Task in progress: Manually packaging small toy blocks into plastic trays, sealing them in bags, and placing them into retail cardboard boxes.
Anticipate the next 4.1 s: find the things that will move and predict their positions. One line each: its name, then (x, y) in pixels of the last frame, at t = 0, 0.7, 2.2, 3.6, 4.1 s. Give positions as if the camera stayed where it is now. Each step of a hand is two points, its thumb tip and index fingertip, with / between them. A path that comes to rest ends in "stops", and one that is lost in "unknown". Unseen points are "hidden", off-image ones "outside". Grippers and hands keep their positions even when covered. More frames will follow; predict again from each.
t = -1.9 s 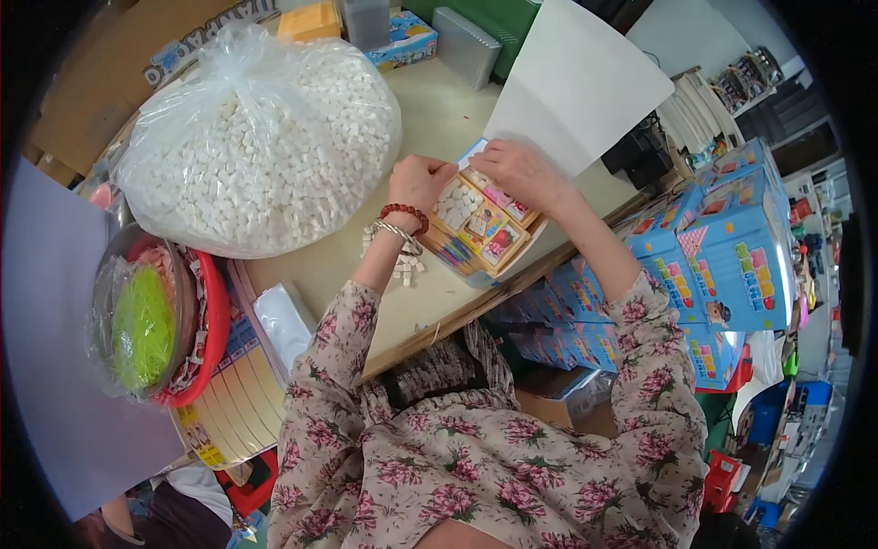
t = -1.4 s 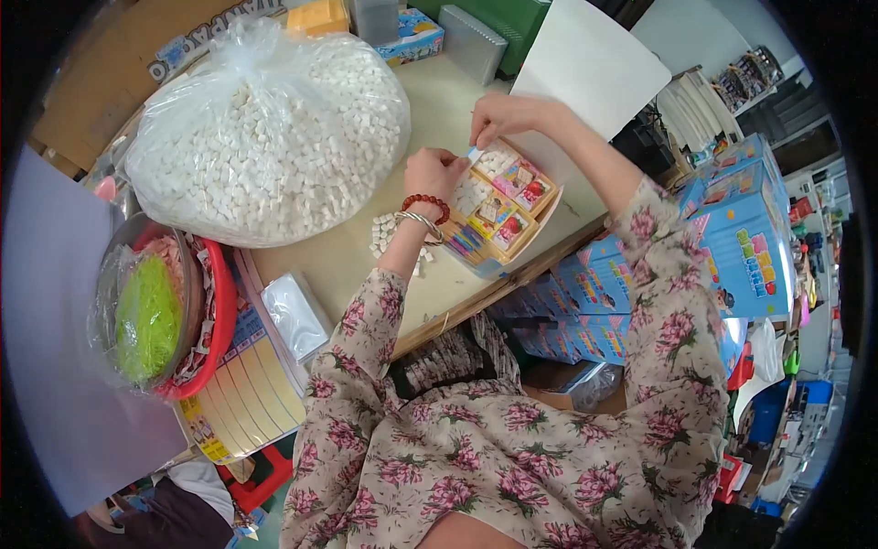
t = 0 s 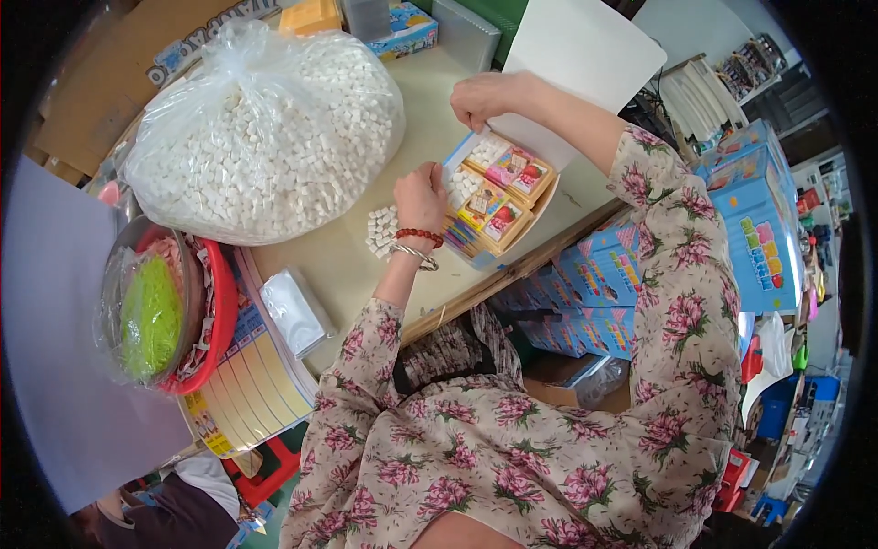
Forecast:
left hand: (438, 168)/(436, 176) (506, 220)/(514, 199) (502, 248)/(500, 230) (501, 246)/(505, 235) (476, 189)/(438, 139)
right hand: (483, 127)/(475, 126) (531, 222)/(532, 216) (535, 182)/(539, 170) (548, 178)/(566, 166) (536, 156)/(533, 161)

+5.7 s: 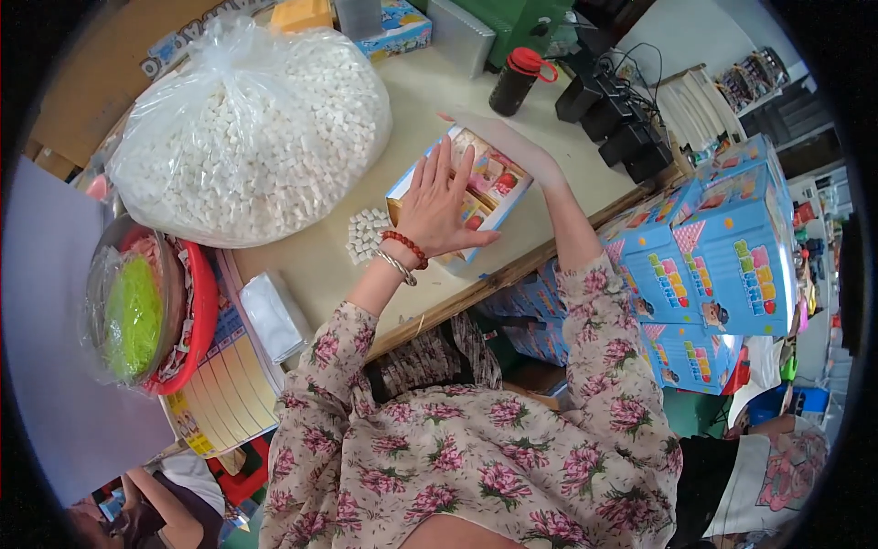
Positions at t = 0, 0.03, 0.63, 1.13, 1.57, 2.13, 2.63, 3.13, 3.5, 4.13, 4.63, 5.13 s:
blue printed cardboard retail box: (464, 187) (461, 187) (441, 213) (442, 217) (442, 210) (464, 200) (461, 205) (463, 205) (462, 205) (458, 208) (467, 207) (459, 209)
left hand: (488, 231)/(469, 156) (483, 227)/(466, 167) (385, 233)/(418, 217) (372, 274)/(390, 256) (374, 246)/(393, 219) (426, 196)/(422, 169) (421, 211)/(409, 192) (424, 210)/(412, 193) (411, 210)/(403, 190) (411, 212)/(397, 196) (416, 214)/(421, 169) (437, 232)/(496, 212)
right hand: (474, 126)/(450, 114) (470, 130)/(449, 117) (446, 165)/(433, 143) (453, 178)/(434, 142) (449, 171)/(431, 143) (463, 156)/(441, 131) (456, 159)/(439, 135) stops

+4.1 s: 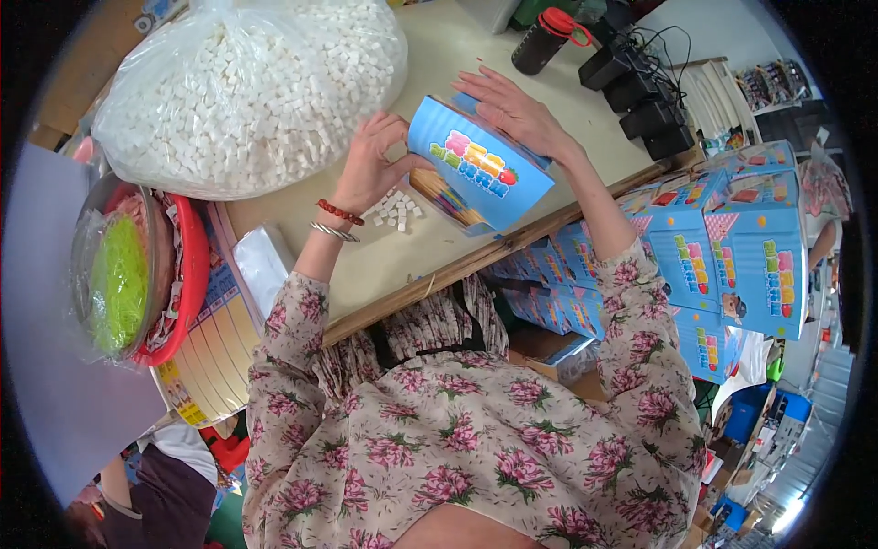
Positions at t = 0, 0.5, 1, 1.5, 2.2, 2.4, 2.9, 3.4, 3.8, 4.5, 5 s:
left hand: (430, 165)/(416, 147) (439, 167)/(454, 118) (458, 188)/(528, 173) (485, 202)/(553, 202) (481, 209)/(504, 214) (488, 219)/(497, 221) (479, 231)/(526, 225) (485, 228)/(487, 179) (400, 175)/(374, 120) (428, 187)/(430, 119) (456, 182)/(469, 140)

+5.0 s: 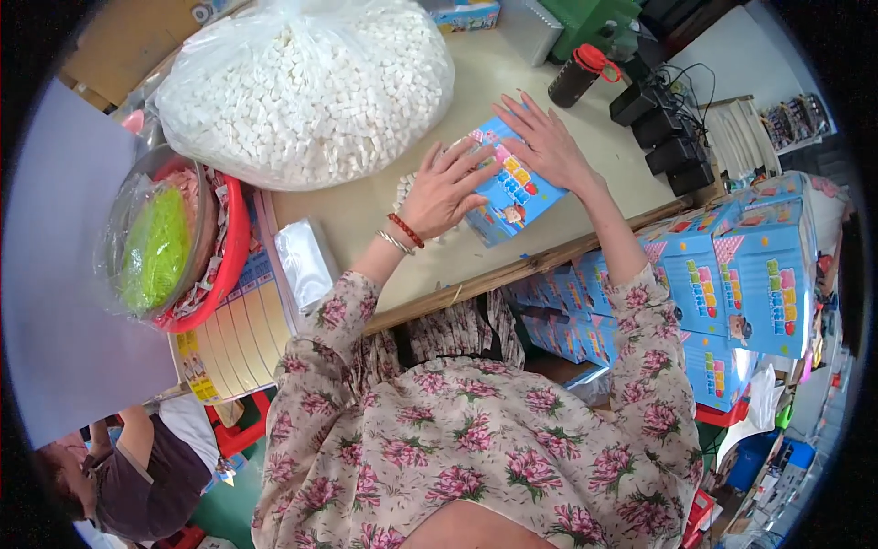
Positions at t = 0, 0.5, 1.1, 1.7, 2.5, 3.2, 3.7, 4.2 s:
blue printed cardboard retail box: (505, 178) (519, 175) (514, 170) (455, 235) (835, 360) (801, 349) (803, 331) hidden
left hand: (487, 201)/(500, 164) (477, 198)/(480, 156) (469, 192)/(460, 158) (354, 269)/(403, 245) (730, 459)/(816, 159) (405, 190)/(421, 171) (426, 207)/(441, 195) (444, 169)/(449, 156)
right hand: (509, 141)/(500, 106) (526, 160)/(541, 124) (568, 212)/(537, 188) (477, 328)/(530, 197) (814, 382)/(838, 327) (813, 379)/(808, 353) (813, 332)/(797, 321) unknown

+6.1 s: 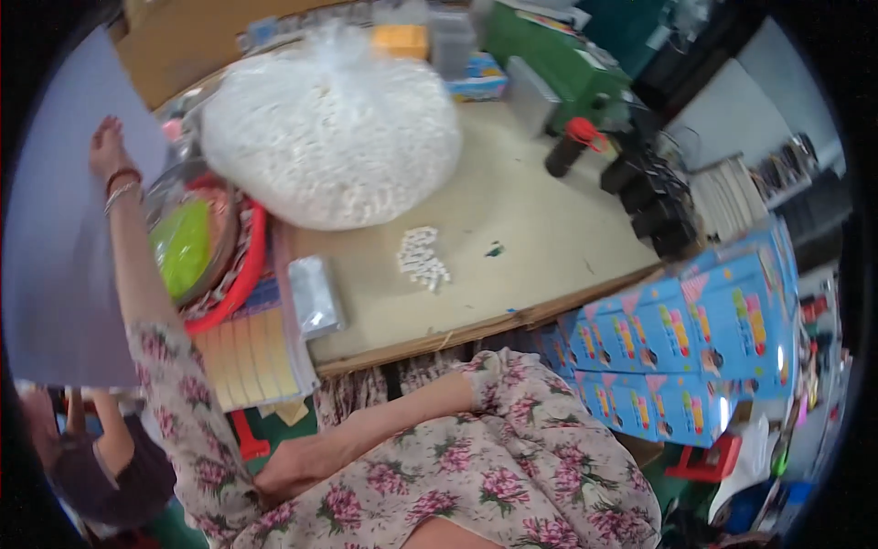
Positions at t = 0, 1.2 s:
left hand: (107, 129)/(108, 124) (575, 487)/(560, 471)
right hand: (290, 511)/(282, 493) (531, 145)/(529, 147)

